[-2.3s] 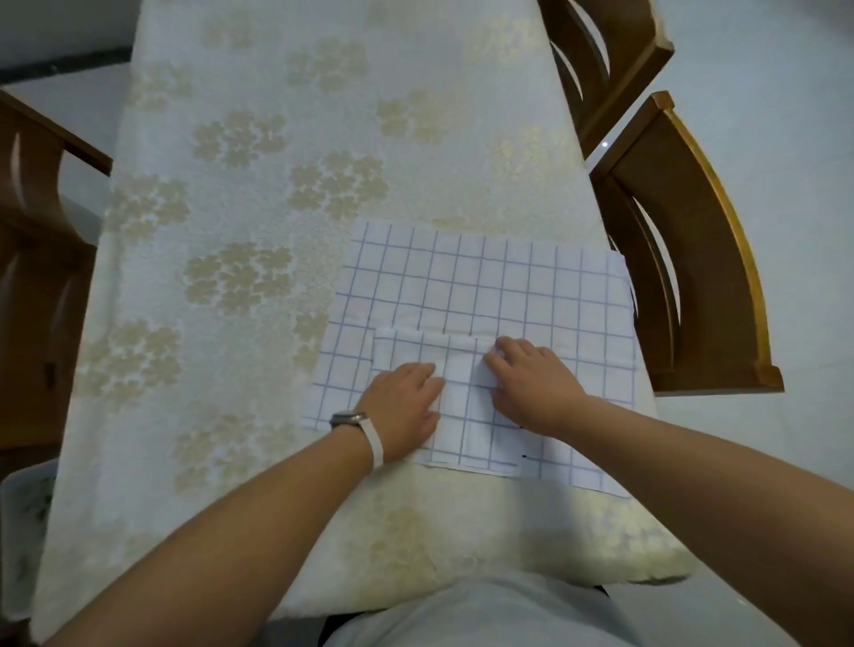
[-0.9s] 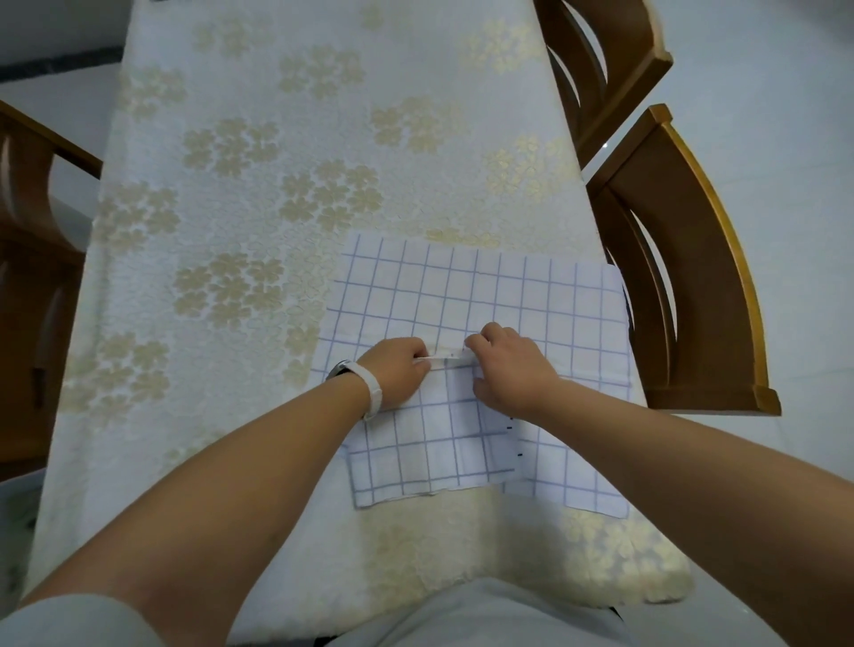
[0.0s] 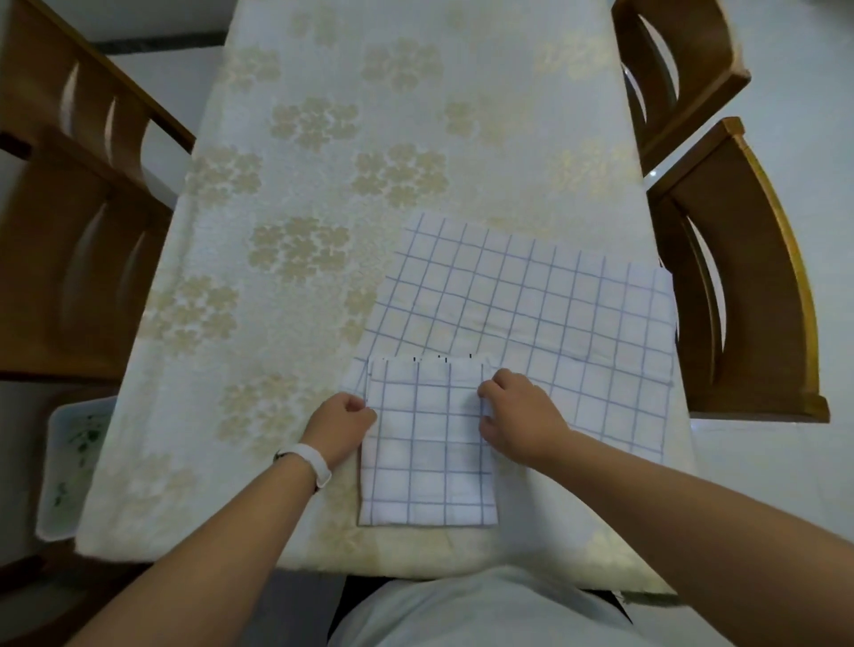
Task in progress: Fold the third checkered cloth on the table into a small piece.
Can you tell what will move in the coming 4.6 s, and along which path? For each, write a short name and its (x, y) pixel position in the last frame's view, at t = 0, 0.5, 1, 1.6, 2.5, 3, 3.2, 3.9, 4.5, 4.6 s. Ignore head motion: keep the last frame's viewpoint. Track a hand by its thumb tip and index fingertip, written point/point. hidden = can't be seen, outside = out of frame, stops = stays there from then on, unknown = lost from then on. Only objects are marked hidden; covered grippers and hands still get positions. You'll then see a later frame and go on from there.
white cloth with blue checks: (428, 440) (429, 436) (427, 430) (423, 429) (422, 444) (431, 446) (431, 445) (416, 443) (471, 468) (494, 472)
left hand: (370, 412)/(368, 413) (399, 357)/(401, 350) (412, 350)/(413, 354) (381, 386)/(375, 394) (372, 497)/(383, 472) (415, 463)/(426, 409) (417, 452)/(425, 408) (371, 415)/(368, 412) (424, 435)/(419, 437) (442, 436)/(442, 438)
right hand: (485, 418)/(485, 398) (467, 380)/(468, 355) (453, 357)/(453, 355) (474, 392)/(477, 393) (472, 494)/(476, 489) (453, 457)/(449, 411) (450, 444)/(452, 401) (452, 428)/(453, 430) (514, 473)/(514, 467) (544, 481)/(540, 468)

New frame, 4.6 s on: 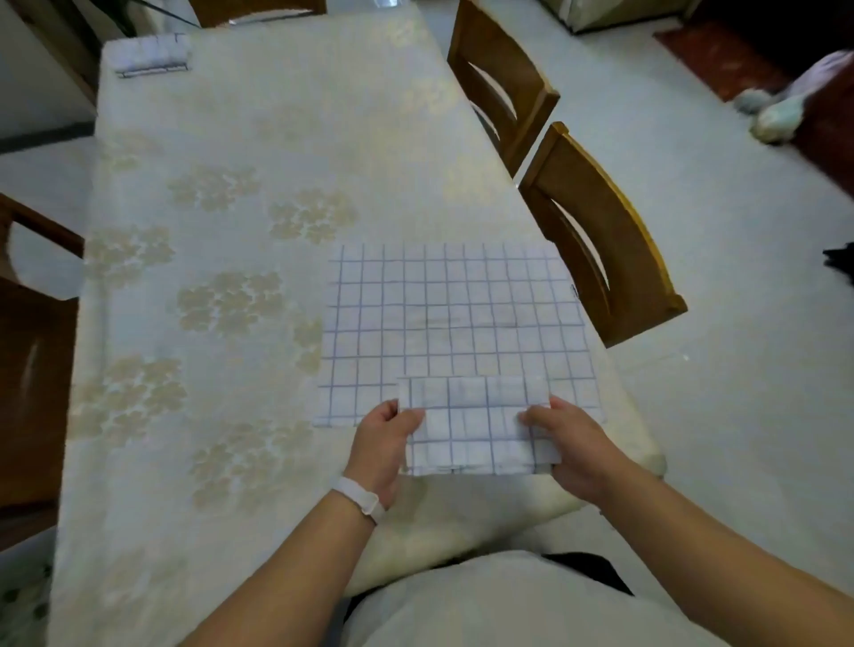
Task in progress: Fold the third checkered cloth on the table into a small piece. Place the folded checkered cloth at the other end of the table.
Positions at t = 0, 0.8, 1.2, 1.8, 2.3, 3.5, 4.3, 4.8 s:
white cloth with blue checks: (476, 426) outside outside outside outside (780, 46) outside outside
left hand: (424, 414)/(425, 415) (843, 441)/(831, 433) outside outside outside (758, 45)/(749, 45) outside outside
right hand: (517, 417)/(511, 409) outside outside outside outside (814, 42)/(802, 46) outside outside

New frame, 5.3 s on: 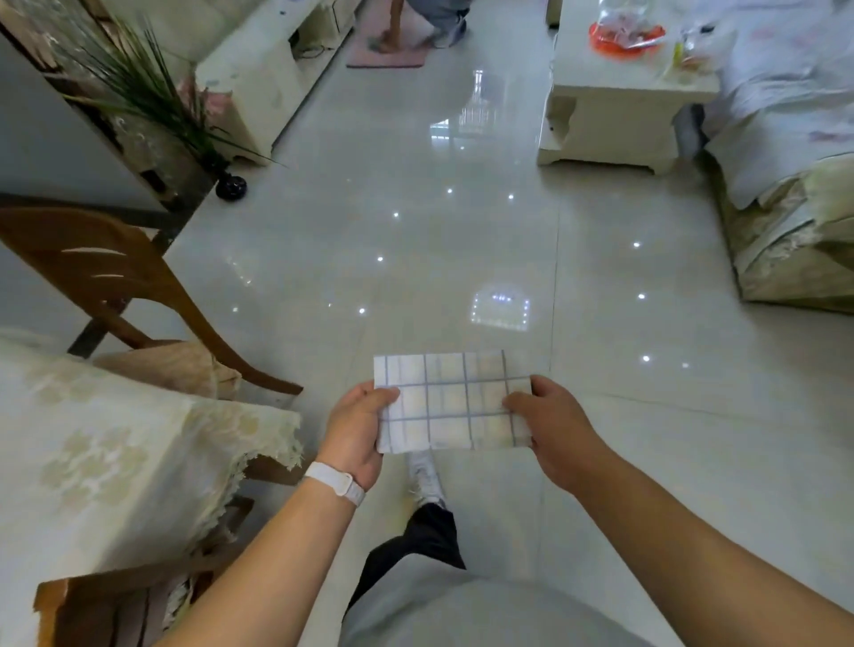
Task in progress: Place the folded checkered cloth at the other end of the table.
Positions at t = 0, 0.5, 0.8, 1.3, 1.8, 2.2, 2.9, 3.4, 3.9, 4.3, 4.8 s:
white cloth with blue checks: (451, 400) (372, 254) (327, 225) (289, 171) (237, 121) (192, 111) (65, 107) outside outside outside outside
left hand: (397, 397)/(395, 392) (327, 251)/(327, 243) (285, 230)/(284, 224) (253, 181)/(252, 179) (205, 132)/(204, 129) (162, 122)/(163, 127) (37, 122)/(41, 127) outside outside outside outside
right hand: (504, 406)/(496, 393) (403, 245)/(395, 237) (358, 211)/(347, 205) (313, 152)/(305, 151) (256, 95)/(252, 105) (206, 85)/(203, 91) (79, 83)/(69, 83) outside outside outside outside

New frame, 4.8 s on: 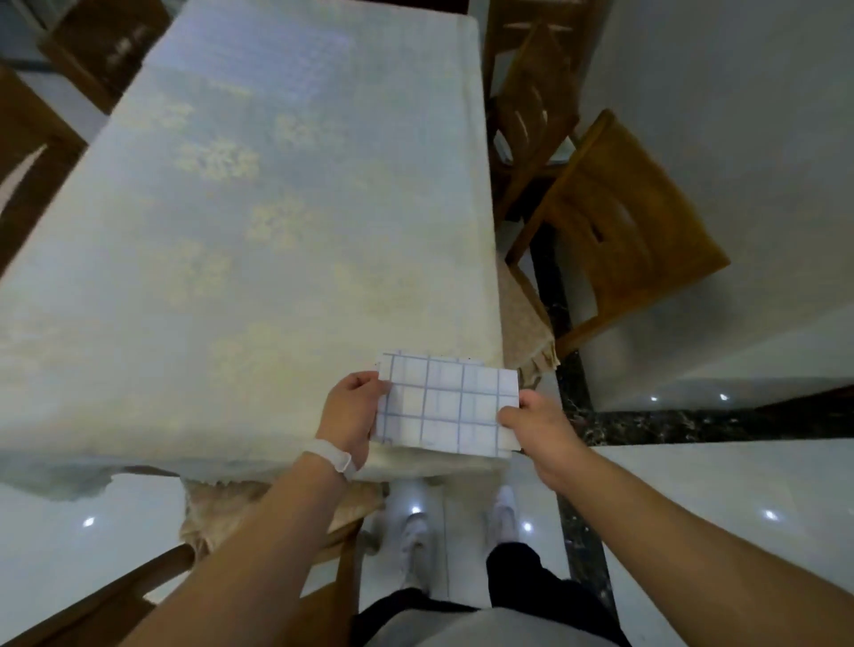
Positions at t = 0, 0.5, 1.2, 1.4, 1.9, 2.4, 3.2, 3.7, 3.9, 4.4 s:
white cloth with blue checks: (447, 406) (433, 385) (430, 388) (430, 388) (430, 388) (430, 388) hidden hidden hidden hidden
left hand: (387, 383)/(387, 380) (375, 371)/(374, 366) (366, 355)/(361, 352) (372, 370)/(350, 359) (289, 598)/(247, 575) outside outside outside outside outside
right hand: (498, 416)/(489, 402) (491, 393)/(489, 389) (493, 346)/(493, 345) (465, 351)/(450, 340) (343, 506)/(326, 493) outside outside outside outside outside

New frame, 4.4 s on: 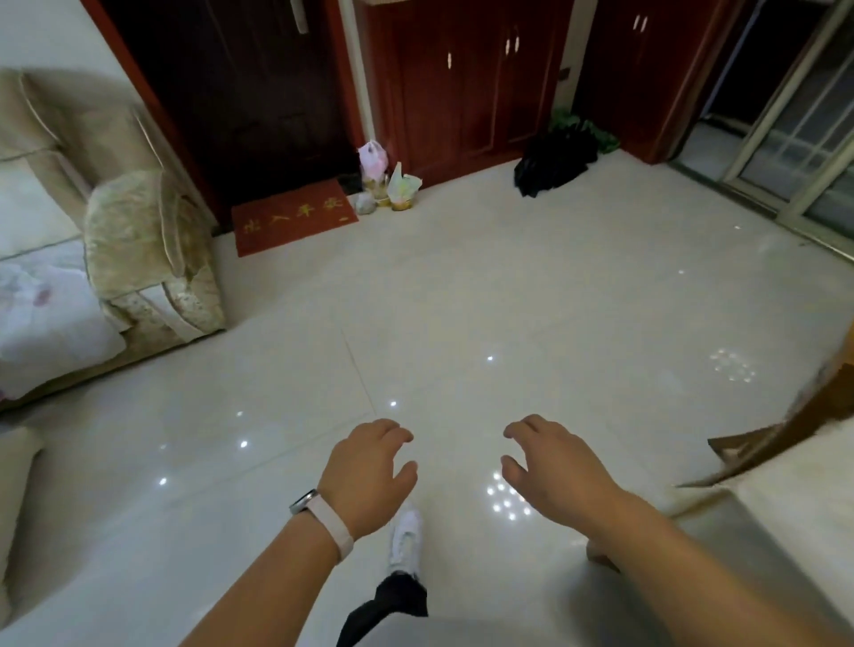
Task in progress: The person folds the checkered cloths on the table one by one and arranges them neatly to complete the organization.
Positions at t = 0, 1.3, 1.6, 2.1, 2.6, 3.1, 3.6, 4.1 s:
left hand: (417, 460)/(410, 439) (574, 185)/(578, 181) (620, 152)/(624, 148) (631, 123)/(637, 122) (645, 104)/(649, 109) (732, 96)/(730, 107) (842, 87)/(844, 95) outside
right hand: (502, 450)/(502, 424) (621, 202)/(626, 202) (659, 170)/(665, 171) (667, 121)/(676, 125) (684, 100)/(693, 105) (767, 100)/(771, 108) outside outside

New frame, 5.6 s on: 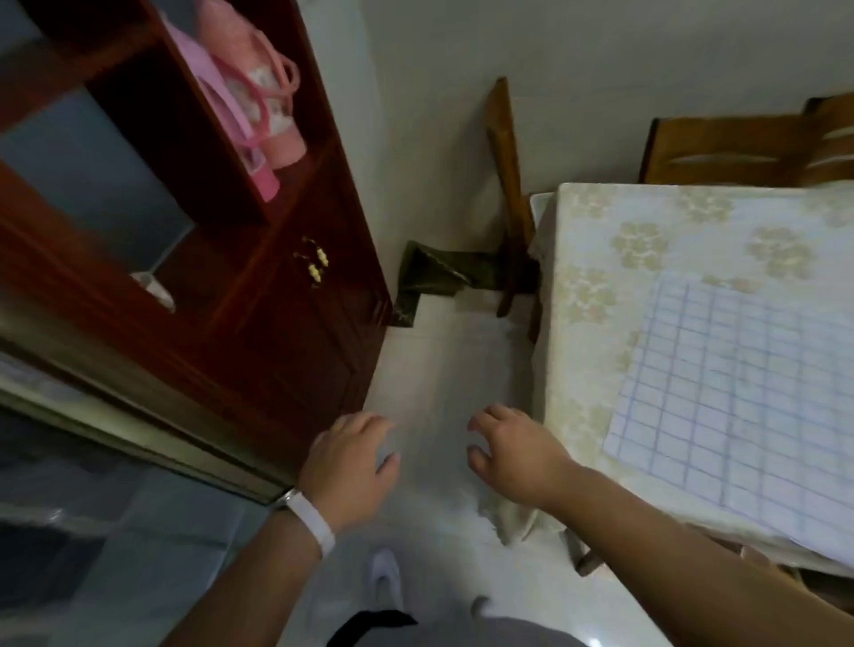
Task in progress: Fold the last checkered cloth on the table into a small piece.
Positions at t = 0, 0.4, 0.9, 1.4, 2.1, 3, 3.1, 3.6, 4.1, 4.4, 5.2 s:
white cloth with blue checks: (747, 407) (747, 407) (747, 407) (747, 407) (747, 407) (732, 382) (730, 383) (703, 374) (657, 347) (654, 348) (646, 357)
left hand: (395, 453)/(391, 427) (406, 352)/(412, 346) (448, 272)/(461, 262) (537, 277)/(545, 281) (641, 306)/(658, 310) (638, 287)/(654, 291) (635, 288)/(652, 291) (617, 291)/(622, 289) (581, 278)/(578, 276) (581, 284)/(579, 281) (743, 320)/(750, 325)
right hand: (469, 447)/(469, 427) (468, 370)/(482, 363) (485, 320)/(501, 318) (575, 333)/(587, 337) (642, 374)/(648, 382) (640, 384)/(649, 394) (628, 391)/(640, 396) (597, 389)/(611, 387) (570, 371)/(576, 366) (558, 371)/(572, 366) (754, 372)/(763, 378)

